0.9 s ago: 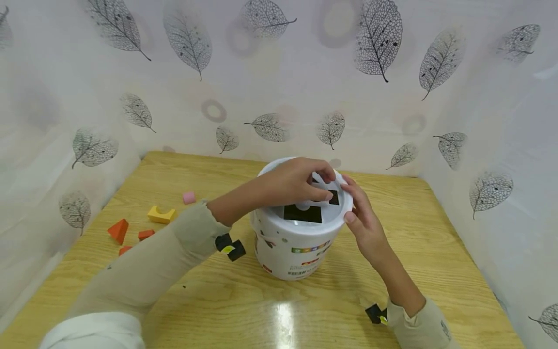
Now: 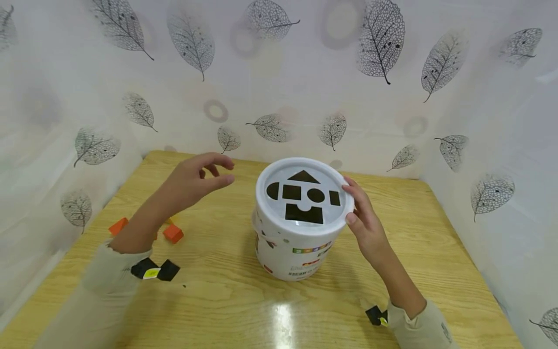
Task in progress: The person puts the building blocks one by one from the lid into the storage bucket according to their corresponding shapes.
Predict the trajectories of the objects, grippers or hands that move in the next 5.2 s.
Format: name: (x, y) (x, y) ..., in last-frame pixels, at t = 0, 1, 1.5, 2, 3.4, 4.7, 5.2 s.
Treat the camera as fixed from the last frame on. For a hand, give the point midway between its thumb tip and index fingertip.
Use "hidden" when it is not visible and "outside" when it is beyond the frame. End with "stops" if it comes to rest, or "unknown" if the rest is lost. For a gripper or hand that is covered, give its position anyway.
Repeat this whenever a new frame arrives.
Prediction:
pink semicircular block: hidden hidden (191, 195) (192, 196) (216, 174) (273, 183) hidden
left hand: (233, 173) (197, 192) (195, 195) (196, 197) (219, 176) (274, 185) (273, 184)

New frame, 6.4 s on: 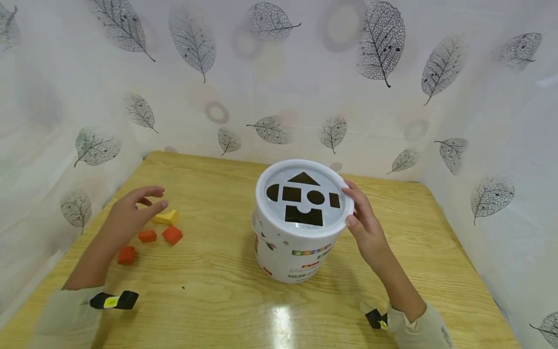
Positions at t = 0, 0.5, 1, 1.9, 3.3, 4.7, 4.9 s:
yellow arch block: (164, 216) (164, 216) (162, 215) (166, 215) (198, 191) (288, 193) (299, 202)
left hand: (164, 197) (152, 208) (156, 210) (160, 212) (189, 187) (275, 191) (286, 199)

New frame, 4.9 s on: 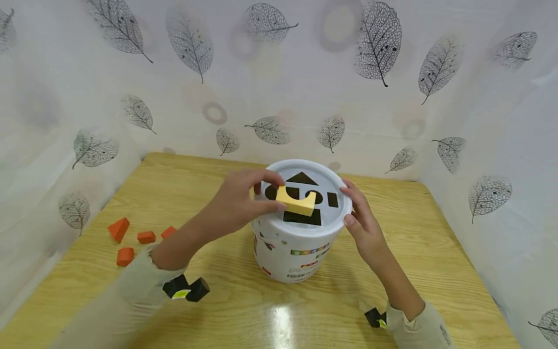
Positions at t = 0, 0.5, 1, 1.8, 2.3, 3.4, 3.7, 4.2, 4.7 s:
yellow arch block: (296, 202) (305, 210) (306, 212) hidden hidden hidden hidden hidden hidden
orange triangular block: (119, 230) (119, 230) (119, 230) (119, 230) (119, 230) (119, 230) (119, 229) (124, 227) (129, 224)
left hand: (284, 199) (294, 207) (295, 210) (237, 194) (175, 200) (111, 231) (115, 230) (117, 226) (123, 224)

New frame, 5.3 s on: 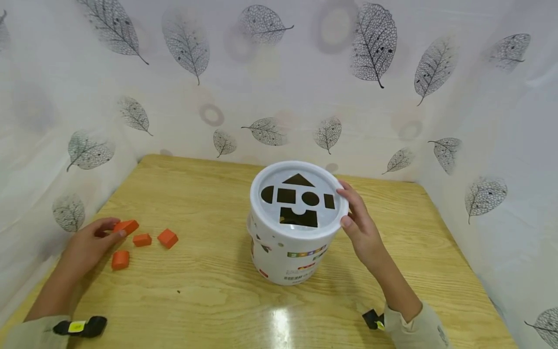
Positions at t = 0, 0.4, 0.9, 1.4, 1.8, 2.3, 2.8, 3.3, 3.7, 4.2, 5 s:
orange triangular block: (126, 227) (125, 227) (127, 217) (159, 190) (203, 175) (260, 169) (297, 172) (303, 177) (303, 181) hidden hidden
left hand: (122, 225) (119, 225) (121, 215) (153, 189) (198, 172) (259, 167) (296, 169) (303, 175) (302, 176) (278, 168) (202, 186)

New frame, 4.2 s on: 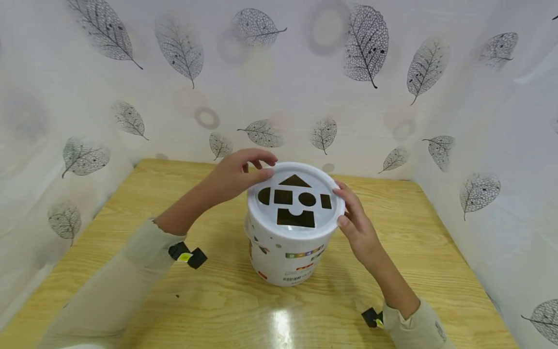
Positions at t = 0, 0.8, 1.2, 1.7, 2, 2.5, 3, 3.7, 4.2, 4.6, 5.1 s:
orange cube block: (166, 242) (166, 242) (166, 242) (166, 242) (166, 242) (166, 242) (167, 240) (179, 230) (196, 210) (212, 199) (231, 185)
left hand: (274, 169) (198, 189) (172, 211) (164, 237) (166, 243) (165, 245) (168, 242) (178, 229) (194, 209) (209, 198) (229, 185)

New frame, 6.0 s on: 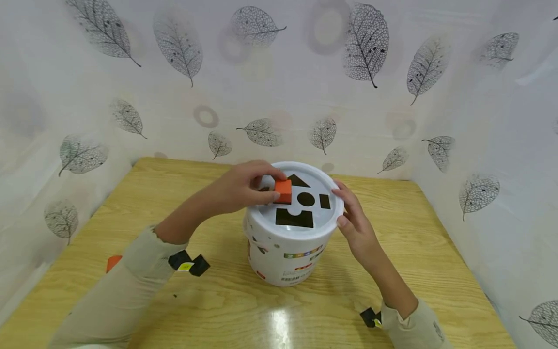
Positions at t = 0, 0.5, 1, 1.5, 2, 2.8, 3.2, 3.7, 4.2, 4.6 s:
orange cube block: (282, 191) (281, 213) hidden hidden hidden hidden hidden hidden hidden hidden
left hand: (281, 189) (279, 191) (245, 185) (190, 198) (155, 219) (132, 243) (137, 245) stops

